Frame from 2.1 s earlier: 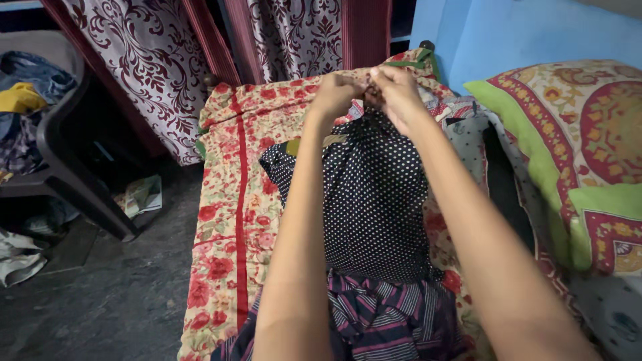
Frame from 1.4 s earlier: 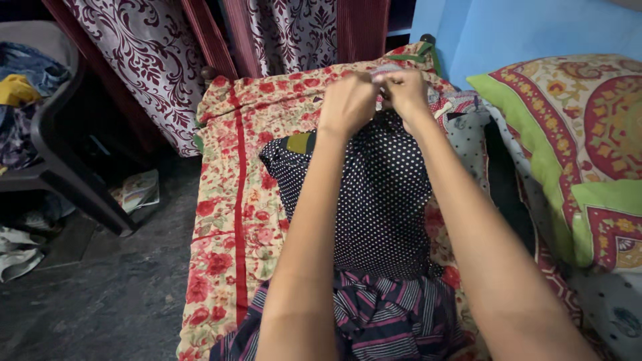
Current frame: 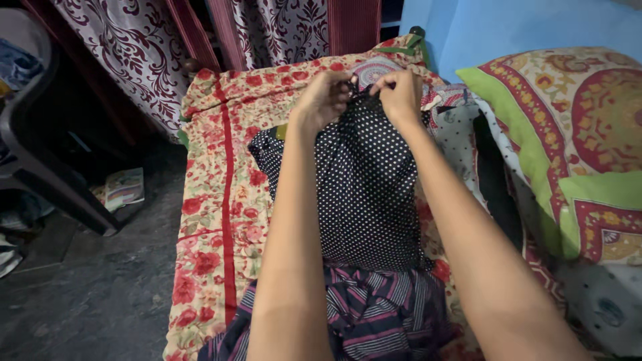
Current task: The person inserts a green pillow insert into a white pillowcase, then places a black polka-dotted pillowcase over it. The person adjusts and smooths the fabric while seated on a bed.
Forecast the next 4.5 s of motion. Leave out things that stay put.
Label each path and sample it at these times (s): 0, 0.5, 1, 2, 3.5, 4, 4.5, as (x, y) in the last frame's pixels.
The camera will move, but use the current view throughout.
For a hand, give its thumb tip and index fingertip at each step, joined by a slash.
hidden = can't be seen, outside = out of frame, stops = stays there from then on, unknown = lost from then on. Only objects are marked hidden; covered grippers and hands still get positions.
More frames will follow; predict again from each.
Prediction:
black polka-dotted cloth: (363, 180) (360, 183) (358, 186) (356, 189) (345, 206) stops
left hand: (348, 76)/(347, 83) (344, 80)/(343, 84) (348, 85)/(339, 94) (292, 141)/(269, 132) (307, 135)/(297, 139) (310, 141)/(310, 140) (302, 116)/(290, 118)
right hand: (385, 89)/(376, 89) (358, 86)/(355, 83) (358, 92)/(361, 95) (431, 106)/(440, 104) (304, 168)/(306, 135) (305, 168)/(304, 136) (316, 154)/(311, 149)

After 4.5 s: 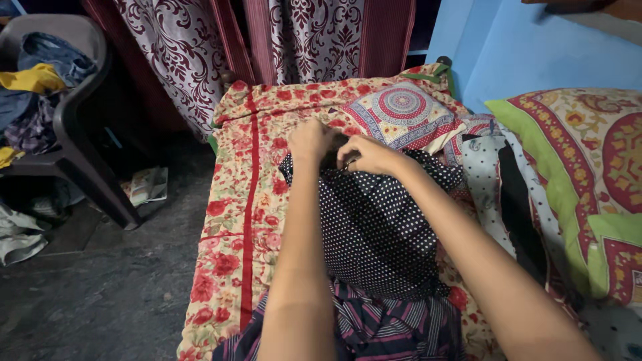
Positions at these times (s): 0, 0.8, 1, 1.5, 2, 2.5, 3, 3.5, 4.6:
black polka-dotted cloth: (373, 223) (373, 218) (376, 212) (380, 212) (382, 209) (387, 202) (404, 118) (373, 178) (366, 191)
left hand: (336, 133)/(324, 134) (323, 129)/(325, 127) (331, 136)/(333, 138) (342, 165)/(344, 134) (325, 126)/(328, 122) (320, 100)/(314, 91) (359, 49)/(355, 44) (351, 115)/(347, 107) (344, 154)/(330, 164)
right hand: (348, 171)/(343, 166) (356, 162)/(350, 158) (377, 146)/(368, 143) (379, 139)/(378, 136) (369, 170)/(385, 138) (376, 153)/(392, 118) (423, 89)/(445, 54) (359, 121)/(360, 120) (357, 144)/(356, 144)

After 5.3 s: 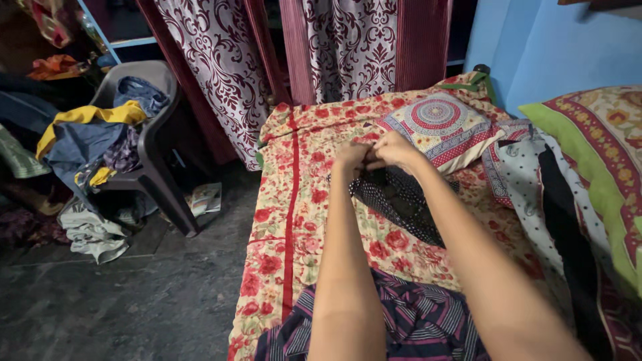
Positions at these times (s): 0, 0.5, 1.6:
left hand: (368, 146)/(367, 155) (385, 141)/(389, 144) (387, 146)/(376, 139)
right hand: (374, 156)/(370, 159) (387, 135)/(387, 133) (392, 138)/(390, 140)

